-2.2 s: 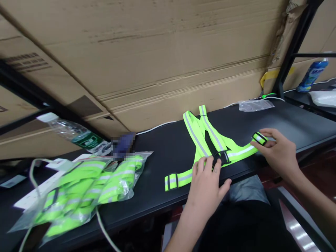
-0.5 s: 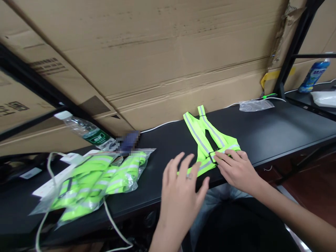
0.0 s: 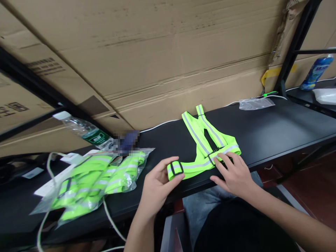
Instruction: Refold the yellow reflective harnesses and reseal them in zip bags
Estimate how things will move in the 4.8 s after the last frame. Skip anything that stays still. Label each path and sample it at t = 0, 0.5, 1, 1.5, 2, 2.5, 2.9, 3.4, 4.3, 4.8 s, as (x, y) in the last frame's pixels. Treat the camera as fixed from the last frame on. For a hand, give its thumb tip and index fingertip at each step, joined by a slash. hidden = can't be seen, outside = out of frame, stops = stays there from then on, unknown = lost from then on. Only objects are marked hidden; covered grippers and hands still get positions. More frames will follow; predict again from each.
yellow reflective harness: (206, 144) (208, 135) (208, 133) (209, 136) (209, 137) (213, 147) (213, 140) (213, 139) (217, 154) (215, 144)
left hand: (183, 171)/(178, 158) (237, 150)/(237, 138) (228, 148)/(226, 142) (216, 159)/(218, 158) (217, 165)/(217, 158) (216, 175)/(219, 167) (205, 147)/(208, 145) (205, 148)/(202, 140) (215, 181)/(214, 162) (210, 155)/(208, 164)
right hand: (211, 175)/(214, 160) (213, 181)/(217, 163) (232, 161)/(226, 160) (235, 150)/(230, 148) (234, 169)/(229, 150) (240, 169)/(232, 165) (221, 143)/(225, 148) (221, 140)/(220, 141) (233, 176)/(230, 168) (222, 154)/(224, 152)

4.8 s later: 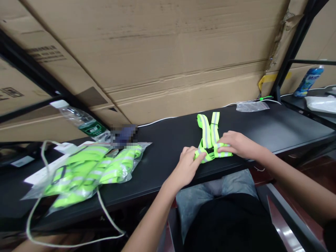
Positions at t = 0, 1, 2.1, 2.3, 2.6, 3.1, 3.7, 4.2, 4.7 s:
yellow reflective harness: (211, 142) (215, 141) (210, 143) (211, 147) (214, 153) (211, 145) (211, 147) (210, 147) (210, 150)
left hand: (205, 152)/(203, 161) (219, 155)/(215, 145) (211, 153)/(207, 152) (217, 171)/(212, 156) (217, 170)/(212, 159) (205, 139)/(203, 143) (207, 155)/(213, 151) (205, 146)/(202, 137) (212, 168)/(206, 150)
right hand: (217, 151)/(219, 150) (224, 148)/(220, 140) (220, 176)/(216, 152) (223, 176)/(218, 156) (225, 168)/(221, 160) (212, 140)/(214, 138) (213, 141)/(217, 143) (215, 148)/(212, 142) (215, 173)/(215, 151)

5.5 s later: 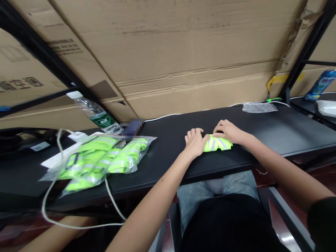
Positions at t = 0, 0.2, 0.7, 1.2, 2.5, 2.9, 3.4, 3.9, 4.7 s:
yellow reflective harness: (217, 143) (217, 144) (223, 142) (259, 127) (263, 167) (252, 154) (255, 151) (257, 150) (242, 137)
clear zip bag: (259, 107) (259, 107) (259, 107) (259, 103) (217, 136) (212, 135) stops
left hand: (208, 134)/(205, 133) (208, 135)/(206, 127) (202, 129)/(203, 129) (249, 117)/(253, 108) (220, 155)/(214, 133) (250, 162)/(249, 138) (256, 157)/(246, 142) (239, 152)/(242, 133) (227, 154)/(222, 122)
right hand: (213, 133)/(216, 133) (214, 136)/(211, 134) (222, 147)/(214, 138) (256, 131)/(253, 122) (260, 163)/(251, 151) (250, 155)/(243, 142) (250, 159)/(245, 141) (257, 152)/(247, 142) (245, 139)/(235, 130)

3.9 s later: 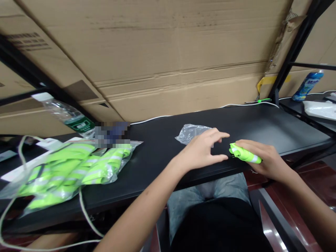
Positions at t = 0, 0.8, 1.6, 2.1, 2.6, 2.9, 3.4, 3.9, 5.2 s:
yellow reflective harness: (245, 154) (231, 140) (230, 138) (233, 137) (233, 138) (233, 138) (231, 139) (231, 140) (213, 140)
clear zip bag: (194, 134) (198, 140) (200, 146) (199, 147) (198, 146) (194, 146) (189, 143) (191, 144) (192, 144)
left hand: (227, 157)/(230, 137) (215, 158)/(212, 125) (222, 153)/(217, 131) (223, 163)/(218, 137) (221, 157)/(223, 143) (221, 162)/(218, 146) (210, 162)/(214, 131) (209, 164)/(214, 131) (213, 152)/(213, 123)
right hand: (245, 156)/(235, 145) (234, 142)/(224, 133) (234, 140)/(224, 131) (235, 140)/(226, 129) (235, 140)/(227, 129) (235, 140)/(227, 129) (234, 142)/(225, 132) (234, 142)/(225, 133) (221, 140)/(209, 132)

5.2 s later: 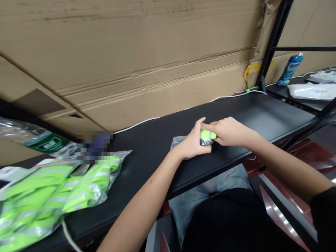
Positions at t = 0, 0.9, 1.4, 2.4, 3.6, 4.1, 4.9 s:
yellow reflective harness: (209, 136) (214, 140) (210, 138) (194, 124) (183, 134) (179, 129) (184, 135)
clear zip bag: (188, 144) (186, 147) (184, 144) (191, 135) (183, 139) (179, 130) (185, 135)
left hand: (211, 149)/(207, 118) (212, 153)/(213, 128) (214, 149)/(208, 122) unknown
right hand: (217, 135)/(203, 129) (218, 148)/(208, 137) (212, 145)/(211, 135) (191, 126)/(192, 112) (190, 124)/(184, 123) (188, 135)/(184, 132) (189, 102)/(194, 108)

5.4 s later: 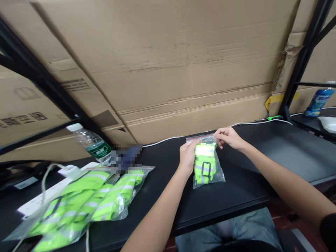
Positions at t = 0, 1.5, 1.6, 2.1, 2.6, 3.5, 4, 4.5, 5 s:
yellow reflective harness: (205, 163) (210, 165) (210, 166) (212, 169) (184, 149) (219, 166) (217, 164) (220, 140) (273, 125)
clear zip bag: (206, 162) (211, 164) (211, 165) (213, 168) (183, 147) (220, 165) (219, 161) (218, 140) (272, 124)
left hand: (202, 139)/(201, 142) (206, 140)/(206, 143) (207, 140)/(207, 142) (211, 143)/(210, 144) (180, 133)/(177, 133) (205, 144)/(206, 146) (211, 148)/(212, 148) (207, 144)/(202, 140) (203, 147)/(204, 146)
right hand: (213, 135)/(217, 140) (210, 140)/(214, 143) (209, 141)/(213, 144) (209, 146)/(211, 148) (232, 118)/(239, 126) (212, 142)/(213, 144) (215, 133)/(212, 136) (224, 146)/(216, 137) (278, 127)/(277, 123)

